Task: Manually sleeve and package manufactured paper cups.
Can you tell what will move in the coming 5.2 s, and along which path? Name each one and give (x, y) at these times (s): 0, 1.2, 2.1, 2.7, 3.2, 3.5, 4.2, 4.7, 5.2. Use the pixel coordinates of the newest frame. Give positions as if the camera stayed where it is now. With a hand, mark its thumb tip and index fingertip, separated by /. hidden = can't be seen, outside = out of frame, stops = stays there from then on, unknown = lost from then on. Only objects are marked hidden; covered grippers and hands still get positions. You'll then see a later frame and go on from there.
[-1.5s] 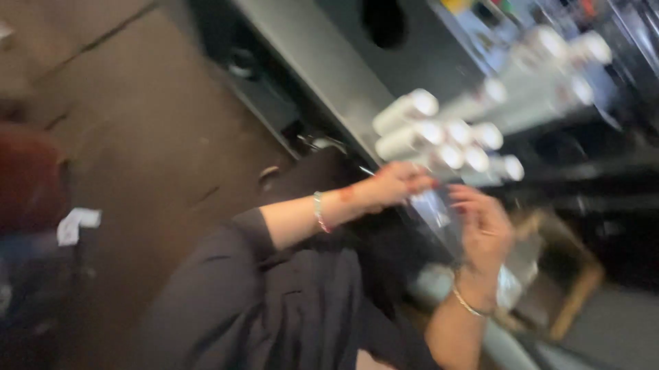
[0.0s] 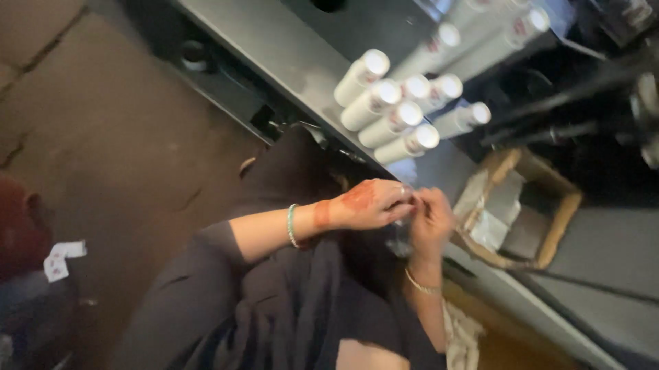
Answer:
clear plastic sleeve: (402, 228) (398, 191) (389, 177) (359, 200) (371, 187) (389, 176) (395, 203) (376, 200) (351, 216)
stack of white paper cups: (407, 144) (403, 158) (392, 171) (370, 234) (340, 239) (354, 225) (429, 149) stops
left hand: (409, 213)/(402, 209) (367, 163)/(368, 164) (371, 164)/(375, 171) (355, 201)/(358, 199) (338, 168)/(340, 169) (342, 153)/(343, 159) (360, 196)/(359, 198) (346, 207)/(349, 205) (344, 197)/(348, 193)
right hand: (413, 195)/(413, 198) (403, 175)/(406, 170) (415, 154)/(415, 153) (377, 211)/(377, 208) (338, 240)/(346, 227) (354, 239)/(359, 211) (436, 180)/(445, 177) (364, 179)/(367, 176) (344, 203)/(350, 208)

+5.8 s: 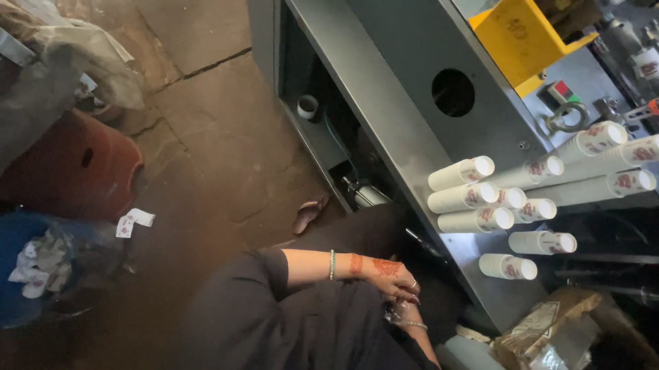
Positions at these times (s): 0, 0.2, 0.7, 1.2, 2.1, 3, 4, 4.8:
clear plastic sleeve: (398, 311) (393, 306) (395, 304) (405, 301) (403, 287) (415, 346) (443, 324) (424, 331)
stack of white paper cups: (508, 267) (508, 267) (508, 267) (508, 267) (508, 267) (508, 267) (508, 267) (531, 269)
small bunch of white paper cups: hidden hidden hidden hidden (397, 290) (425, 301) (441, 278) hidden
left hand: (411, 301)/(417, 300) (407, 299)/(413, 298) (404, 297)/(407, 295) (415, 285)/(423, 283) (404, 251)/(406, 253) (421, 287)/(418, 288) (421, 254)/(419, 263) (444, 268)/(442, 274)
right hand: (379, 312)/(376, 314) (381, 296)/(377, 297) (389, 280)/(385, 277) (386, 279)/(384, 269) (396, 287)/(394, 280) (438, 288)/(443, 277) (444, 296)/(469, 297) (503, 271)/(529, 260)

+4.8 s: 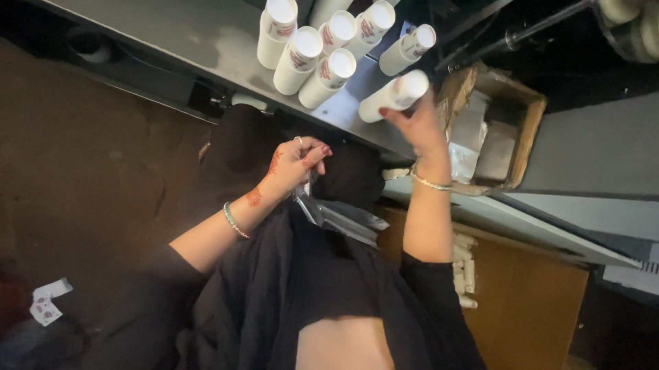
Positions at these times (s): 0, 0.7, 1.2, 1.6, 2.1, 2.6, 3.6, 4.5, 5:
clear plastic sleeve: (338, 216) (328, 215) (336, 184) (341, 183) (352, 147) (359, 119) (378, 178) hidden hidden
stack of white paper cups: (393, 97) (349, 104) (349, 104) (349, 104) (349, 104) (342, 123) (381, 181) hidden hidden
left hand: (324, 148)/(329, 153) (321, 161)/(322, 162) (343, 132)/(339, 130) (323, 158)/(327, 152) (324, 125)/(328, 120) (313, 123)/(312, 124) (392, 161)/(393, 149) (383, 111)/(380, 109) (395, 108)/(387, 107)
right hand: (381, 111)/(400, 83) (365, 133)/(373, 105) (340, 178)/(339, 183) (378, 168)/(365, 167) (382, 124)/(390, 120) (343, 115)/(345, 108) (394, 180)/(400, 166) outside unknown

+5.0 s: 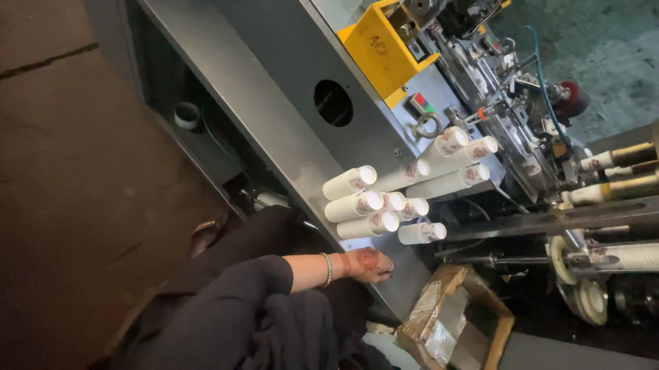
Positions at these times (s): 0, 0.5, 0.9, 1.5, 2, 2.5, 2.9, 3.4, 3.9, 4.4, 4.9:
long stack of white paper cups: (626, 257) (597, 306) (362, 279) (418, 289) (421, 285) (424, 290) (418, 284) (416, 275) stops
stack of white paper cups: hidden hidden hidden hidden hidden hidden hidden (447, 352) (382, 292) (389, 304) (389, 312)
left hand: (388, 278)/(382, 275) (390, 270)/(387, 268) (364, 231)/(387, 243) (363, 305)/(360, 284) (358, 284)/(352, 281) (376, 286)/(363, 292) (376, 286)/(364, 296) (380, 284)/(368, 298) (347, 277)/(342, 282) (373, 287)/(358, 295) (377, 295)/(364, 303)

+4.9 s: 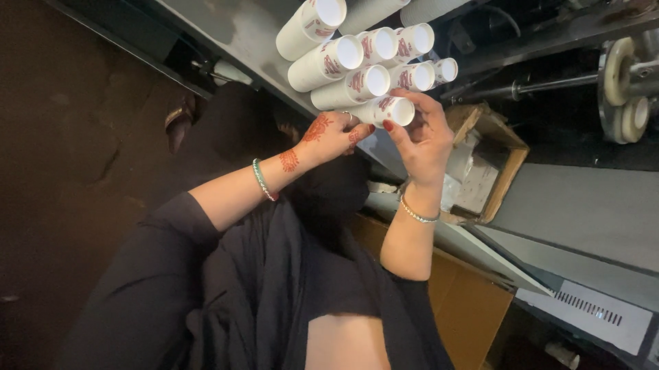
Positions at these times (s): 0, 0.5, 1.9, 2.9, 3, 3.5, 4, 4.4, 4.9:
stack of white paper cups: (382, 112) (395, 90) stops
long stack of white paper cups: hidden hidden (489, 27) (427, 122) (426, 119) (429, 121) (384, 120) (413, 115) (413, 115)
stack of white paper cups: hidden hidden hidden hidden hidden hidden (496, 142) (406, 146) (375, 117)
left hand: (373, 129)/(358, 142) (364, 145)/(349, 143) (348, 136)/(354, 132) (347, 129)/(341, 124) (344, 128)/(336, 129) (367, 130)/(345, 142) (388, 140)/(366, 147) (358, 143)/(351, 142) (345, 133)/(335, 134)
right hand: (388, 122)/(408, 95) (449, 68)/(468, 57) (475, 27)/outside (391, 133)/(425, 101) (387, 130)/(422, 97) (388, 131)/(420, 101) (432, 138)/(474, 114) (373, 157)/(396, 133) (348, 137)/(361, 121)

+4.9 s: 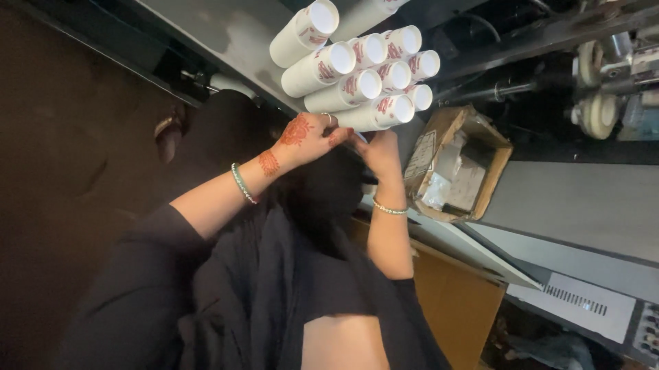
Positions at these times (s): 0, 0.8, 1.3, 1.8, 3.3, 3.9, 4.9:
stack of white paper cups: (375, 114) (369, 109) (397, 105) stops
short stack of white paper cups: hidden (426, 103) (477, 83) hidden hidden hidden hidden
long stack of white paper cups: hidden hidden hidden outside (553, 17) (517, 219) (421, 153)
left hand: (345, 131)/(336, 132) (356, 121)/(342, 139) (369, 144)/(350, 145) (366, 147)/(359, 142) (353, 138)/(351, 133) (371, 149)/(361, 138) (376, 158)/(368, 133)
right hand: (348, 135)/(360, 119) (400, 112)/(428, 88) (457, 89)/(487, 67) unknown

